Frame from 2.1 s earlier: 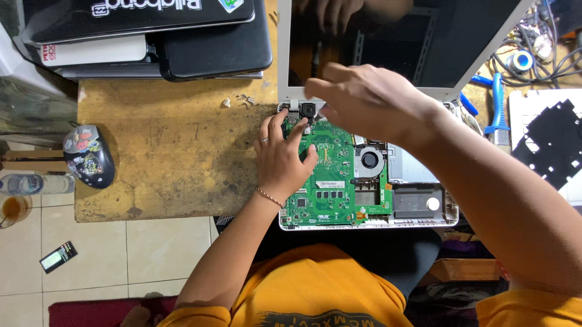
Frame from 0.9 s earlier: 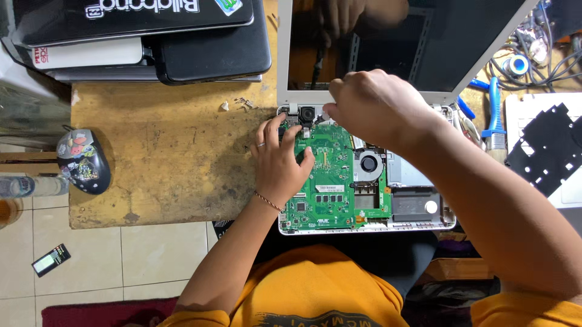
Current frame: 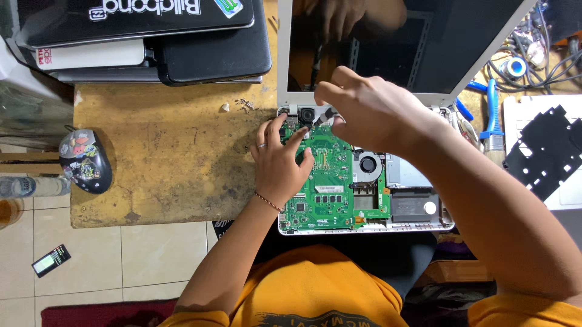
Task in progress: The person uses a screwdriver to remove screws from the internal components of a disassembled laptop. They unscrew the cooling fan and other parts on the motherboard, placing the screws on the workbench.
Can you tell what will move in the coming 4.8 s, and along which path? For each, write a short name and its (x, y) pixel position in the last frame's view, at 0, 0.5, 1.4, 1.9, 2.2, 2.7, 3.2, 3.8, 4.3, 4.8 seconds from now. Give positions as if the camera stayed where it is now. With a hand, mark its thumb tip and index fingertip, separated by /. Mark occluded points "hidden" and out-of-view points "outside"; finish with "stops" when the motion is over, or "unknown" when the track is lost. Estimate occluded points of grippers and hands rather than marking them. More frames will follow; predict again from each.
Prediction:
silver and black screwdriver: (328, 114) (325, 116) (338, 114) (359, 113) (379, 129) (384, 152) (387, 155) stops
left hand: (304, 151)/(304, 133) (304, 151)/(304, 133) (304, 151)/(298, 127) (303, 149)/(298, 129) (309, 129)/(309, 126) (312, 122)/(307, 125) (314, 126)/(310, 125) (311, 127)/(312, 121) (316, 117)/(310, 121) (312, 121)/(311, 120)
right hand: (334, 120)/(329, 100) (333, 117)/(323, 100) (347, 122)/(337, 101) (361, 116)/(366, 108) (390, 130)/(395, 126) (405, 153)/(407, 152) stops

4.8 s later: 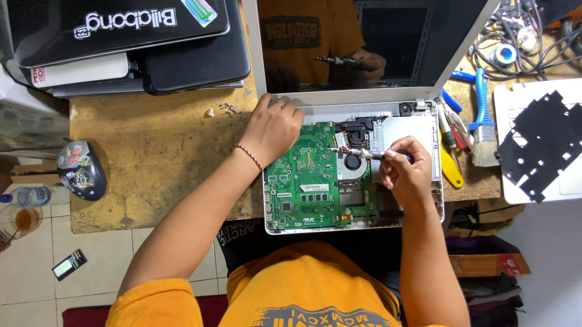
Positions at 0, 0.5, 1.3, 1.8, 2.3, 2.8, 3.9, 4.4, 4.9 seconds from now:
silver and black screwdriver: (371, 153) (369, 154) (369, 154) (370, 154) (369, 155) (370, 154) (370, 154) (371, 149) (334, 146)
left hand: (295, 120)/(294, 120) (291, 124)/(293, 123) (295, 124)/(290, 123) (292, 127)/(291, 125) (291, 128)/(288, 125) (296, 120)/(290, 118) (291, 119)/(289, 120) (219, 150)/(220, 151) (227, 139)/(228, 138)
right hand: (389, 150)/(391, 149) (387, 150)/(391, 150) (389, 150)/(392, 149) (388, 150)/(391, 149) (387, 150)/(390, 148) (388, 150)/(392, 149) (388, 150)/(391, 149) (388, 152)/(396, 148) (343, 151)/(345, 142)

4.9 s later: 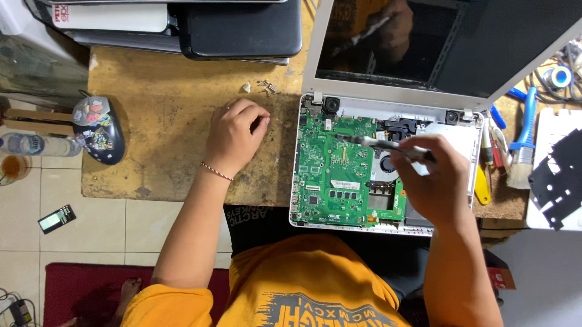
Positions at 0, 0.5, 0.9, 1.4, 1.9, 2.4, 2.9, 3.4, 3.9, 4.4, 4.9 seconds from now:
silver and black screwdriver: (387, 146) (356, 138) (350, 131) (324, 126) (309, 122) (306, 120) (304, 128) (305, 124) hidden hidden hidden
left hand: (265, 119)/(266, 118) (270, 119)/(271, 117) (269, 121)/(273, 111) (288, 130)/(291, 119) (298, 139)/(302, 122) (298, 138)/(302, 122) (307, 133)/(304, 106) (310, 132)/(296, 111) (317, 140)/(299, 109) (292, 135)/(292, 126) (299, 136)/(302, 131)
right hand: (394, 153)/(401, 145) (366, 141)/(370, 137) (359, 135)/(364, 129) (334, 130)/(337, 129) (322, 131)/(327, 129) (325, 123)/(325, 132) (320, 136)/(304, 111) (315, 132)/(313, 109) (310, 142)/(306, 104) (329, 131)/(309, 101) (332, 126)/(314, 102)

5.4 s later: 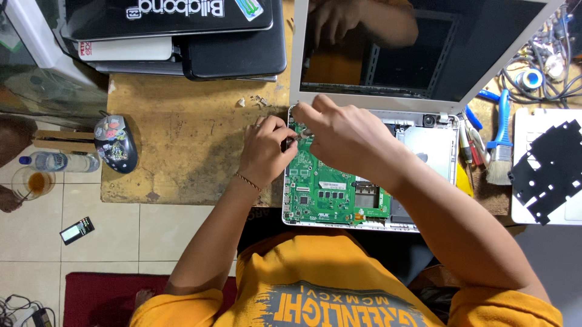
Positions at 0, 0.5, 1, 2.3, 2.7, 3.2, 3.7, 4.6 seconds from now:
silver and black screwdriver: (307, 133) (345, 131) (365, 157) (374, 169) (381, 166) (384, 166) (384, 165) (377, 164)
left hand: (293, 144)/(292, 140) (293, 140)/(291, 138) (294, 146)/(296, 142) (334, 163)/(338, 146) (345, 157)/(347, 155) (345, 158)/(347, 154) (344, 156)/(349, 153) (292, 141)/(293, 136)
right hand: (318, 140)/(309, 120) (354, 139)/(358, 130) (377, 160)/(383, 154) (387, 170)/(392, 166) (390, 168)/(397, 166) (392, 170)/(401, 166) (391, 168)/(401, 166) (387, 167)/(396, 165)

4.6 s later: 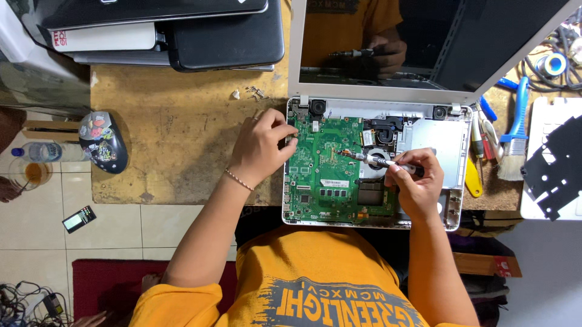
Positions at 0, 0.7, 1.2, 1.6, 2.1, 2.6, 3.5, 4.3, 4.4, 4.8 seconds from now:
silver and black screwdriver: (382, 162) (393, 161) (394, 160) (401, 155) (418, 163) (431, 176) (415, 197) (400, 195) (400, 195) (385, 193)
left hand: (292, 137)/(292, 132) (250, 127)/(249, 125) (256, 126)/(260, 126) (270, 133)/(268, 124) (270, 132)/(269, 130) (269, 122)/(271, 119) (350, 184)/(354, 174) (352, 184)/(351, 182) (352, 184)/(351, 182) (351, 184)/(351, 178)
right hand: (393, 165)/(403, 164) (404, 164)/(415, 162) (406, 163)/(417, 161) (412, 161)/(424, 159) (423, 170)/(431, 168) (440, 181)/(448, 182) (423, 199)/(428, 202) (405, 198)/(410, 202) (404, 197)/(410, 202) (392, 205)/(390, 204)

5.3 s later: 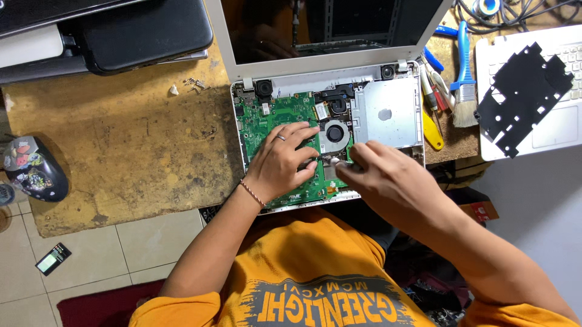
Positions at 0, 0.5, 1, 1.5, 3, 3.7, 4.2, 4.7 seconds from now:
silver and black screwdriver: (338, 163) (331, 158) (332, 156) (329, 156) (357, 160) (382, 142) (329, 121) (325, 110)
left hand: (313, 162)/(313, 156) (313, 163)/(314, 156) (314, 162)/(313, 157) (314, 161)/(313, 157) (317, 162)/(317, 155) (212, 131)/(209, 129) (212, 126)/(209, 125) (209, 124)/(206, 124)
right hand: (361, 176)/(340, 167) (347, 178)/(339, 157) (353, 170)/(340, 152) (350, 173)/(342, 156) (369, 169)/(373, 162) (364, 161)/(362, 152) (335, 131)/(327, 108) (330, 122)/(327, 101)

